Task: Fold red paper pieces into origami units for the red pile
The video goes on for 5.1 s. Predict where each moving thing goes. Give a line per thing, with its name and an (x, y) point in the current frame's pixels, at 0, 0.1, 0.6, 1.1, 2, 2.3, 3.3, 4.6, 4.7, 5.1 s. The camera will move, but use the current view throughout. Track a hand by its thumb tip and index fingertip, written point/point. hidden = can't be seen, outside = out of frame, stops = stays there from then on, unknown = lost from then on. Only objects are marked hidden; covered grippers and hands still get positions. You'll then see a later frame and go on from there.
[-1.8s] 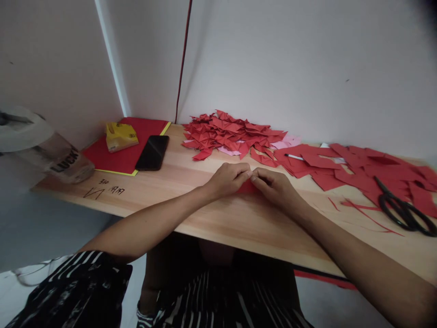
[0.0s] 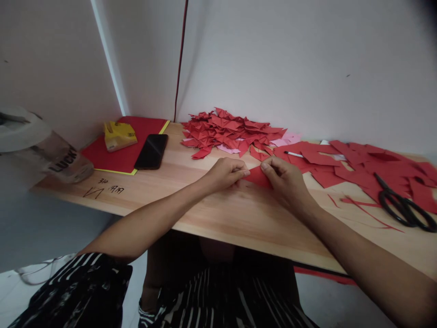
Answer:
red folded paper piece: (258, 177) (259, 176) (254, 180) (250, 182) (242, 177) (247, 183) (262, 176) (242, 175) (241, 174) (245, 184)
left hand: (250, 174)/(240, 182) (250, 173)/(238, 181) (254, 172)/(243, 179) (252, 171)/(245, 178) (247, 165)/(234, 171) (250, 169)/(242, 178) (254, 175)/(235, 181) (243, 161)/(232, 170) (242, 159)/(230, 167) (250, 168)/(240, 178)
right hand: (264, 165)/(265, 174) (265, 164)/(267, 174) (259, 167)/(269, 179) (253, 170)/(261, 182) (256, 169)/(262, 186) (253, 173)/(258, 182) (265, 162)/(275, 176) (252, 173)/(264, 187) (253, 173)/(266, 187) (250, 175)/(258, 185)

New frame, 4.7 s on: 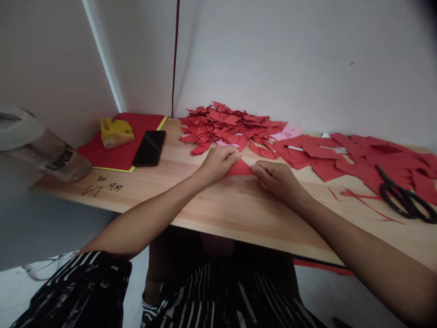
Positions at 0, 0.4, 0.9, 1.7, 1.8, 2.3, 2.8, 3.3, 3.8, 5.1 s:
red folded paper piece: (240, 169) (244, 179) (242, 171) (244, 174) (243, 172) (242, 169) (246, 177) (250, 179) (256, 170) (263, 175)
left hand: (240, 154)/(228, 162) (248, 163)/(239, 173) (244, 156)/(230, 165) (249, 160)/(238, 169) (247, 158)/(236, 167) (246, 156)/(232, 165) (251, 164)/(238, 173) (254, 171)/(240, 176) (253, 170)/(237, 178) (260, 166)/(257, 159)
right hand: (252, 167)/(265, 182) (249, 170)/(257, 180) (251, 167)/(261, 182) (250, 167)/(256, 181) (250, 167)/(256, 182) (250, 166)/(260, 184) (253, 168)/(255, 176) (256, 164)/(258, 172) (258, 159)/(261, 169) (260, 155)/(254, 177)

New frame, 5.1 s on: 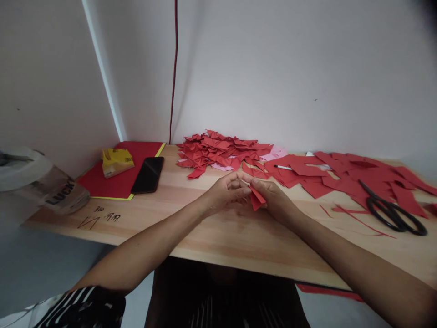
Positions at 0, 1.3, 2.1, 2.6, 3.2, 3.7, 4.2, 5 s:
red folded paper piece: (257, 198) (233, 202) (237, 195) (235, 192) stops
left hand: (252, 191)/(251, 183) (237, 192)/(234, 194) (227, 202)/(229, 206) (227, 200)/(228, 204) (227, 196)/(232, 196) (227, 196)/(232, 196) (227, 195)/(231, 196) (226, 197)/(229, 200)
right hand: (252, 179)/(250, 199) (244, 200)/(236, 198) (243, 202)/(239, 200) (242, 193)/(245, 200) (240, 190)/(246, 198) stops

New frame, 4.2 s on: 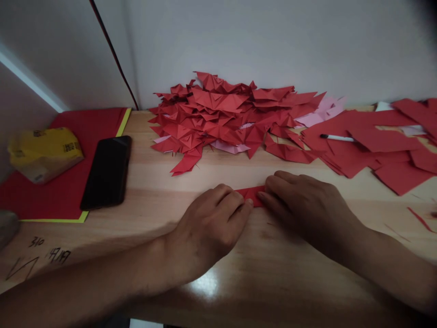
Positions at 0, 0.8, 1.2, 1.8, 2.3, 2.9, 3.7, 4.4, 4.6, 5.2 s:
left hand: (244, 211)/(249, 206) (241, 210)/(244, 211) (240, 217)/(252, 208) (242, 214)/(253, 204) (235, 221)/(238, 216) (238, 222)/(239, 215) (241, 222)/(247, 209) (240, 223)/(245, 211) (238, 222)/(239, 215) (237, 222)/(238, 217)
right hand: (264, 189)/(275, 200) (265, 188)/(274, 199) (270, 190)/(275, 200) (277, 201)/(265, 189) (271, 237)/(260, 213) (256, 212)/(253, 195) (265, 226)/(257, 201) (249, 252)/(248, 213) (269, 246)/(269, 209) (279, 224)/(274, 209)

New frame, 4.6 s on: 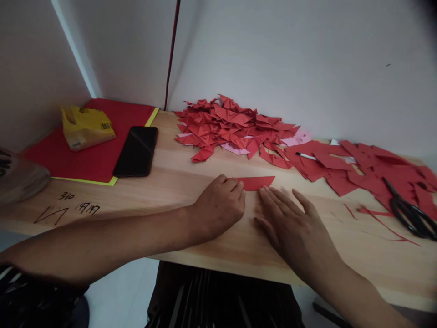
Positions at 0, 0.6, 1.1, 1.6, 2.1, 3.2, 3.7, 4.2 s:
left hand: (239, 199)/(239, 196) (239, 199)/(238, 197) (240, 198)/(240, 199) (239, 199)/(239, 201) (238, 201)/(238, 202) (247, 203)/(242, 203) (251, 206)/(244, 201) (254, 203)/(248, 201)
right hand: (260, 214)/(261, 192) (268, 199)/(264, 193) (251, 189)/(269, 196) (256, 194)/(277, 205) (266, 194)/(290, 207) (259, 218)/(251, 198) (273, 207)/(272, 189) (261, 209)/(252, 194)

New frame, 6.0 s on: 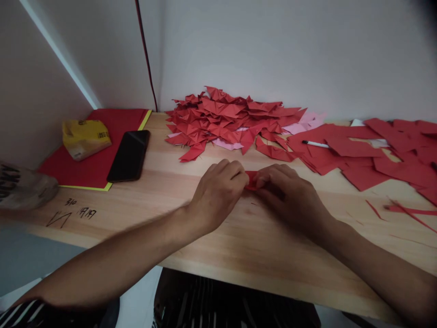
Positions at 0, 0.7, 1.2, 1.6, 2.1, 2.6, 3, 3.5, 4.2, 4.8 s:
red folded paper piece: (251, 179) (251, 183) (252, 184) (252, 185) (252, 186) (253, 186) (253, 187) (252, 184) (252, 185) (255, 189)
left hand: (243, 184)/(243, 187) (244, 194)/(242, 199) (249, 197)/(247, 200) (249, 198)/(248, 200) (248, 196)/(247, 201) (248, 196)/(247, 200) (248, 196)/(246, 200) (249, 196)/(247, 199) (245, 193)/(251, 202) (247, 201)/(248, 208)
right hand: (261, 186)/(259, 191) (259, 195)/(257, 198) (259, 196)/(259, 200) (260, 197)/(263, 202) (262, 196)/(264, 201) (260, 196)/(264, 200) (263, 195)/(264, 199) (259, 195)/(259, 195) (258, 196)/(260, 195) (268, 193)/(262, 193)

